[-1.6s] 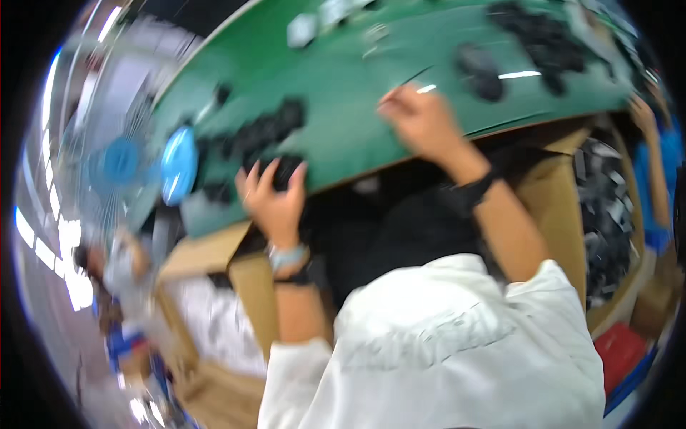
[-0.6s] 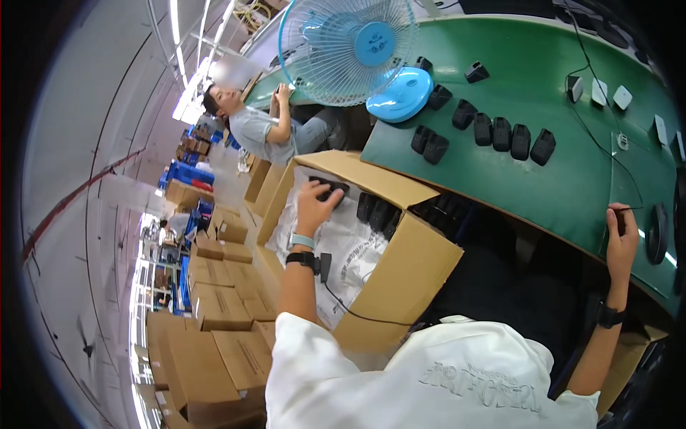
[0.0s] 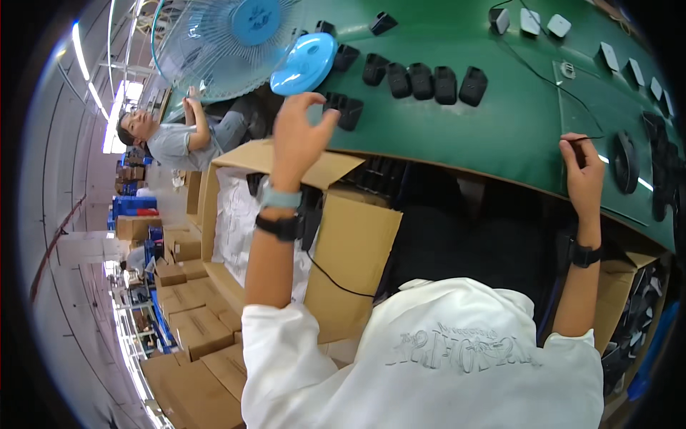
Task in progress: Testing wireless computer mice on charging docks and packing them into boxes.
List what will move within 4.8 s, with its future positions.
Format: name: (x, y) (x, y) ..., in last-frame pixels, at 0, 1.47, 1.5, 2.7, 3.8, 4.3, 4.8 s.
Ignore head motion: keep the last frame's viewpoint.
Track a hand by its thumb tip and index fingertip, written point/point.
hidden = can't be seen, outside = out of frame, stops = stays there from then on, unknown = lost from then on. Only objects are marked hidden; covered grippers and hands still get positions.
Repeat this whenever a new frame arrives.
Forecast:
bunch of black charging docks: (343, 110) (470, 106) (471, 104) (237, 193) stops
bunch of black charging docks: (421, 82) (421, 82) (421, 82) (421, 82) (417, 82) (432, 77) (438, 75)
thin black charging cable: (568, 94) (543, 86) (543, 86) (546, 86) (541, 86) (553, 83) (556, 82)
left hand: (333, 111)/(318, 101) (505, 126)/(491, 104) (508, 128)/(494, 106) (242, 184)/(228, 188) (451, 92)/(428, 82) (465, 89)/(447, 79) (471, 88)/(451, 76)
right hand: (563, 143)/(564, 139) (552, 150)/(553, 147) (551, 149)/(552, 145) (572, 146)/(570, 141) (564, 149)/(563, 146) (578, 148)/(576, 144) (577, 142)/(575, 139)

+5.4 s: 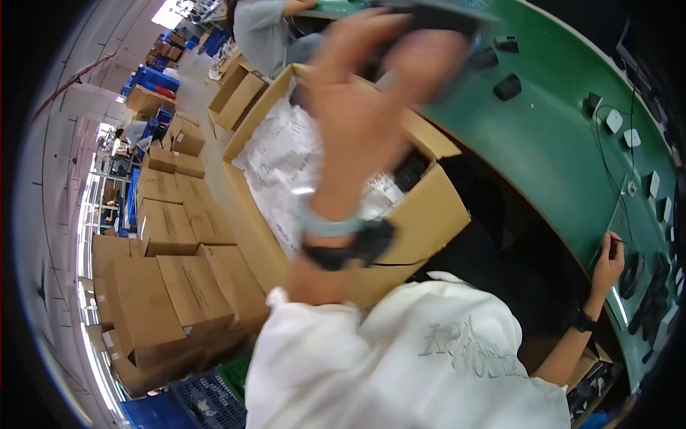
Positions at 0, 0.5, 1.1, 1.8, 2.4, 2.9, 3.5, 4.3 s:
bunch of black charging docks: (413, 32) (367, 184) (375, 184) (373, 184) (371, 188) (370, 188) (369, 185) (379, 187)
left hand: (449, 63)/(426, 44) (376, 212)/(373, 186) (388, 215)/(384, 190) (384, 204)/(376, 165) (366, 183)/(356, 161) (365, 183)/(353, 160) (368, 186)/(354, 155) (352, 176)/(350, 171)

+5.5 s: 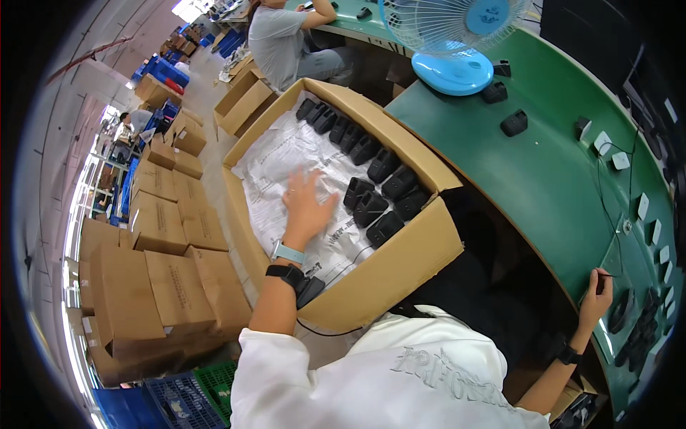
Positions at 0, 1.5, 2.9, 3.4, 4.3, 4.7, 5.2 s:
left hand: (328, 193)/(315, 172) (398, 219)/(403, 206) (389, 208)/(393, 193) (391, 206)/(393, 188) (389, 204)/(389, 183) (382, 190)/(378, 168) (354, 151)/(332, 125)

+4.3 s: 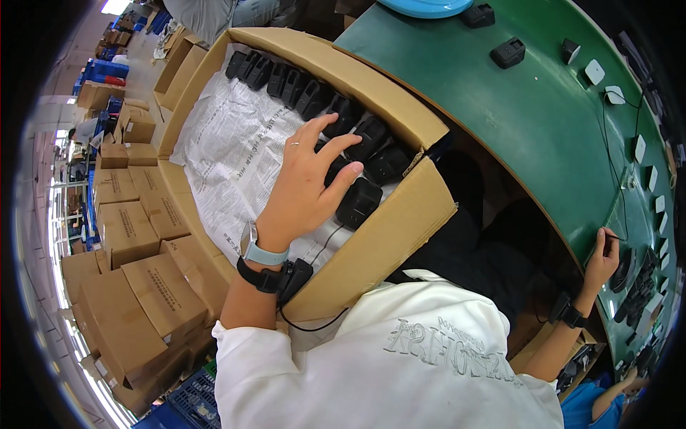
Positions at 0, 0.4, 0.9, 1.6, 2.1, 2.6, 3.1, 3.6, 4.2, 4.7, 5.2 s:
black charging dock: (507, 53) (507, 53) (507, 53) (507, 53) (495, 48) (506, 44) (485, 36) (482, 44) (523, 69) (364, 6) (295, 133)
black charging dock: (478, 16) (478, 16) (478, 16) (478, 16) (477, 19) (500, 16) (497, 18) (481, 6) (508, 40) outside (282, 117)
left hand: (357, 170)/(354, 141) (346, 152)/(336, 122) (304, 102)/(271, 76) (365, 89)/(361, 81) (502, 56)/(486, 31) (507, 55)/(497, 33) (485, 37)/(479, 23) (488, 18)/outside (534, 72)/(511, 58) (392, 24)/(366, 1) (298, 143)/(286, 124)

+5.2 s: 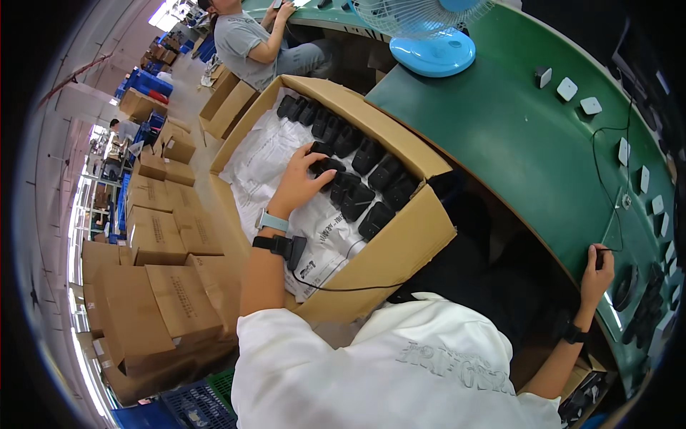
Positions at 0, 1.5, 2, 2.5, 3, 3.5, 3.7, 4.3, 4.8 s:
black charging dock with white base: (543, 77) (543, 77) (543, 77) (543, 77) (543, 77) (520, 60) (571, 79) (610, 173) (609, 178)
thin black charging cable: (606, 191) (604, 183) (608, 191) (606, 189) (608, 194) (613, 193) (629, 199) (646, 203) (638, 209)
left hand: (332, 176)/(324, 159) outside outside outside (577, 294)/(567, 302) (518, 65)/(512, 55) (558, 62)/(567, 80) (606, 150)/(607, 169) (605, 152)/(606, 176)
right hand: (596, 247)/(596, 248) (590, 245)/(592, 246) (592, 248)/(594, 250) (589, 247)/(592, 248) (587, 253)/(590, 253) (586, 252)/(591, 252) (608, 241)/(612, 238) (623, 176)/(617, 175) (619, 180)/(610, 182)

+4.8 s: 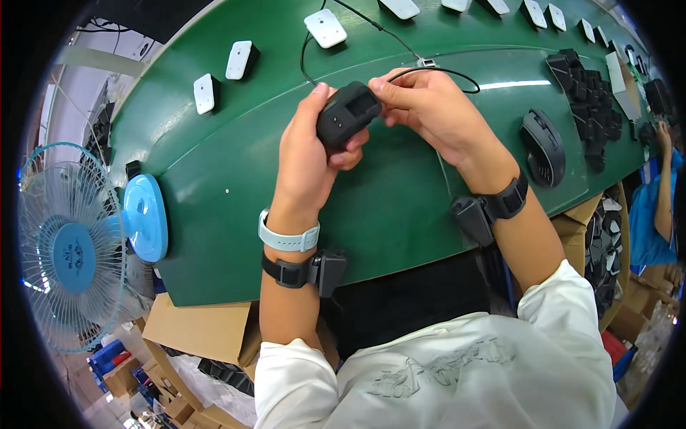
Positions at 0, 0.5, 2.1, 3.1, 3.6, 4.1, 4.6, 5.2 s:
black charging dock with white base: (347, 114) (347, 103) (297, 123) (310, 109) (314, 84) (334, 118) (337, 132) (342, 123)
thin black charging cable: (445, 71) (383, 5) (345, 52) (370, 52) (404, 35) stops
black wireless mouse: (543, 148) (539, 142) (383, 201) stops
left hand: (310, 85)/(349, 103) (312, 102)/(353, 73) (316, 136)/(301, 98) (324, 108)/(297, 90) (278, 98)/(290, 60) (309, 159)/(272, 96) (316, 183)/(267, 111) (315, 168)/(269, 99)
right hand: (370, 81)/(367, 96) (520, 154)/(550, 108) (356, 140)/(356, 112) (351, 103)/(372, 87) (345, 126)/(343, 84) (371, 147)/(372, 120) (363, 151)/(374, 123) (364, 154)/(372, 119)

